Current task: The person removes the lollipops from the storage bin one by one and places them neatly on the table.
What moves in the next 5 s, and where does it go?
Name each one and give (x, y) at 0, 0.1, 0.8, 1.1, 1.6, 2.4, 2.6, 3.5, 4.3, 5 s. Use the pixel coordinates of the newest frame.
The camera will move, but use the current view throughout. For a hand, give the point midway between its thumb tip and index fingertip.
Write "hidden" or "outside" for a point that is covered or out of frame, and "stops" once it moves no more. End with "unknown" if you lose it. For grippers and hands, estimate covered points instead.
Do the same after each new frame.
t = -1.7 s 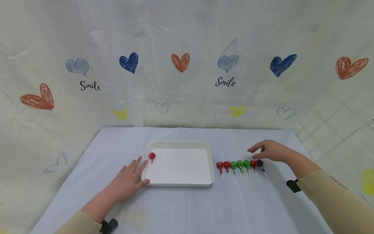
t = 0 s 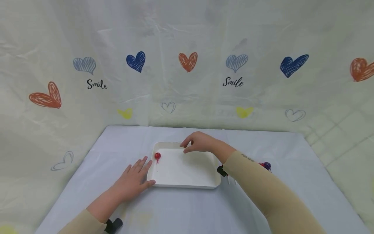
red lollipop: (158, 157) (158, 157) (158, 157) (158, 157) (159, 159) (170, 164) (170, 163) (173, 158) (198, 151) (230, 154)
right hand: (187, 151) (185, 151) (165, 157) (162, 158) (164, 161) (175, 162) (174, 163) (176, 159) (202, 151) (234, 155)

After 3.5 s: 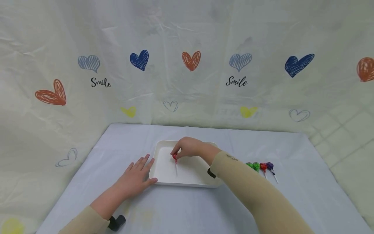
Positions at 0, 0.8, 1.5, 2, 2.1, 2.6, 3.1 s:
red lollipop: (175, 157) (200, 150) (232, 154) (260, 159) (265, 160) (280, 164) (277, 167)
right hand: (178, 158) (204, 150) (236, 154) (263, 160) (269, 161) (284, 166) (281, 167)

